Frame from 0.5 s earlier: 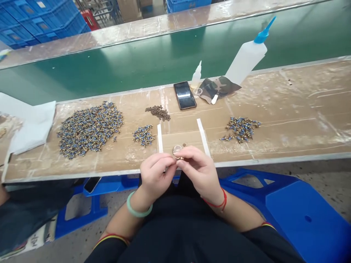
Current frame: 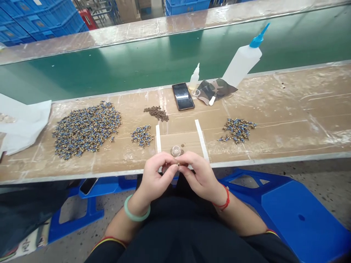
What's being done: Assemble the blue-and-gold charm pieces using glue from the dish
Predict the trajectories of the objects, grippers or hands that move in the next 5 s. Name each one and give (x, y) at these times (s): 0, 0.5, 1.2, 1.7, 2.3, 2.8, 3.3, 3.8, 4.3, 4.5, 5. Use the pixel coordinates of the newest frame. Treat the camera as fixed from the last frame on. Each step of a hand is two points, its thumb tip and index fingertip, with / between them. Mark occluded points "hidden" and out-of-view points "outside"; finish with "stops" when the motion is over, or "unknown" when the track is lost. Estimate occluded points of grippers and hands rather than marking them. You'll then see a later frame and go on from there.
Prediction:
blue-and-gold charm: (178, 165) (185, 176) (200, 157) (201, 156) (220, 153) (216, 146) (202, 145) (194, 148) (189, 152) stops
left hand: (177, 164)/(176, 170) (182, 169)/(176, 183) (152, 124)/(154, 126) (154, 121)/(156, 123) (214, 185)/(211, 186) (213, 181)/(210, 180) (183, 162)/(184, 166) (156, 160)/(161, 165) (158, 164)/(163, 167) (159, 165)/(164, 167) (161, 164)/(166, 167)
right hand: (180, 165)/(173, 165) (182, 177)/(180, 175) (199, 158)/(195, 157) (200, 157)/(197, 156) (219, 154)/(216, 151) (214, 145)/(212, 143) (203, 144)/(200, 143) (190, 149)/(187, 149) (190, 153)/(186, 153) stops

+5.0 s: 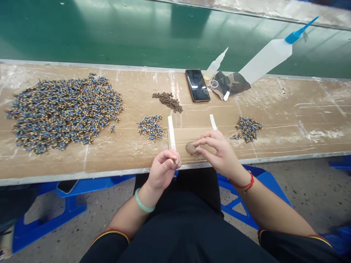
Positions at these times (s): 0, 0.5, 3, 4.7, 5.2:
blue-and-gold charm: (197, 148) (197, 146) (219, 183) (226, 182) (213, 149)
small brown piece: (175, 162) (177, 162) (212, 181) (222, 180) (211, 148)
left hand: (173, 161)/(174, 163) (175, 161)/(176, 163) (210, 188)/(211, 184) (213, 204)/(234, 169) (186, 163)/(189, 135)
right hand: (196, 147)/(192, 147) (196, 145)/(193, 145) (223, 192)/(226, 184) unknown

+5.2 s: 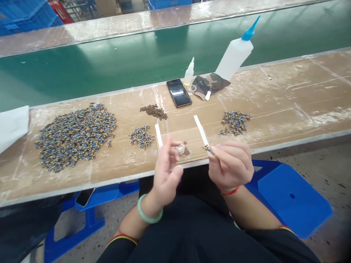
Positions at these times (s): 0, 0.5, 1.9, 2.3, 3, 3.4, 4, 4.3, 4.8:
blue-and-gold charm: hidden hidden (194, 164) (196, 165) (199, 161) (195, 160) (218, 153) (223, 149) (199, 155)
small brown piece: hidden hidden hidden hidden (156, 122) (163, 134) hidden hidden hidden
left hand: (175, 165)/(174, 139) (129, 143)/(130, 143) (155, 121)/(157, 124) (156, 120)/(156, 124) (158, 121)/(153, 125) (167, 132)/(160, 137) (211, 178)/(210, 179) (216, 180)/(214, 178) (212, 195)/(200, 188)

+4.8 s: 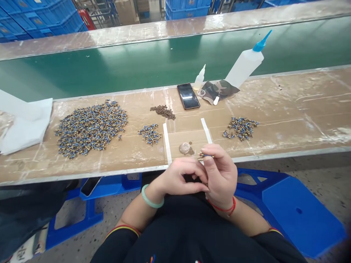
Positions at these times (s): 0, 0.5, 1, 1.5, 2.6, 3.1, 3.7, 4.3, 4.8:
blue-and-gold charm: (204, 155) (209, 150) (197, 147) (198, 149) (198, 149) (202, 162) (198, 169) (193, 163) (189, 162)
small brown piece: hidden (180, 166) (168, 165) (172, 168) (174, 165) (191, 165) (194, 169) (190, 163) (187, 162)
left hand: (214, 195)/(202, 188) (180, 168)/(177, 168) (166, 166)/(165, 168) (171, 169)/(171, 170) (175, 167)/(174, 168) (196, 172)/(192, 168) (198, 177)/(194, 173) (191, 169)/(191, 163) (188, 169)/(186, 163)
right hand: (205, 155)/(198, 153) (207, 150)/(203, 147) (198, 146)/(195, 150) (200, 147)/(199, 153) (201, 149)/(199, 153) (205, 166)/(203, 161) (201, 173)/(199, 166) (197, 167)/(191, 164) (194, 165)/(187, 164)

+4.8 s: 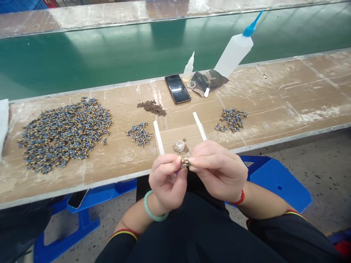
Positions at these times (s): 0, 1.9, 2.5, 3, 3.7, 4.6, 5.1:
blue-and-gold charm: (185, 162) (198, 152) (200, 144) (196, 145) (197, 145) (199, 141) (197, 144)
small brown piece: (183, 162) (193, 151) (194, 143) (191, 144) (192, 144) (194, 140) (193, 143)
left hand: (184, 168)/(182, 163) (195, 181)/(190, 139) (199, 182)/(190, 139) (196, 183)/(182, 144) (195, 182)/(182, 143) (200, 184)/(185, 137) (203, 182)/(189, 141)

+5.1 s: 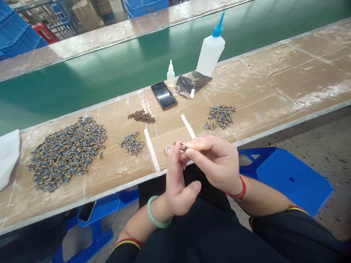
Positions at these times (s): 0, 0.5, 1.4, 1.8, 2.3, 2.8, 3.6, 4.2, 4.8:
blue-and-gold charm: (183, 148) (210, 125) (200, 129) stops
blue-and-gold charm: hidden hidden (157, 167) (180, 168) (190, 162) (193, 158) (193, 155) (171, 132) (213, 140)
left hand: (197, 184)/(177, 145) (126, 159)/(129, 155) (156, 168)/(154, 167) (178, 165)/(176, 166) (169, 145)/(167, 148) (147, 125)/(149, 128) (148, 130)/(144, 134) (180, 163)/(183, 165) (205, 168)/(203, 168)
right hand: (185, 151)/(185, 153) (211, 129)/(211, 125) (178, 172)/(172, 169) (179, 170)/(176, 169) (187, 163)/(184, 162) (191, 157)/(189, 157) (190, 155)/(188, 155) (173, 126)/(168, 128) (211, 142)/(208, 138)

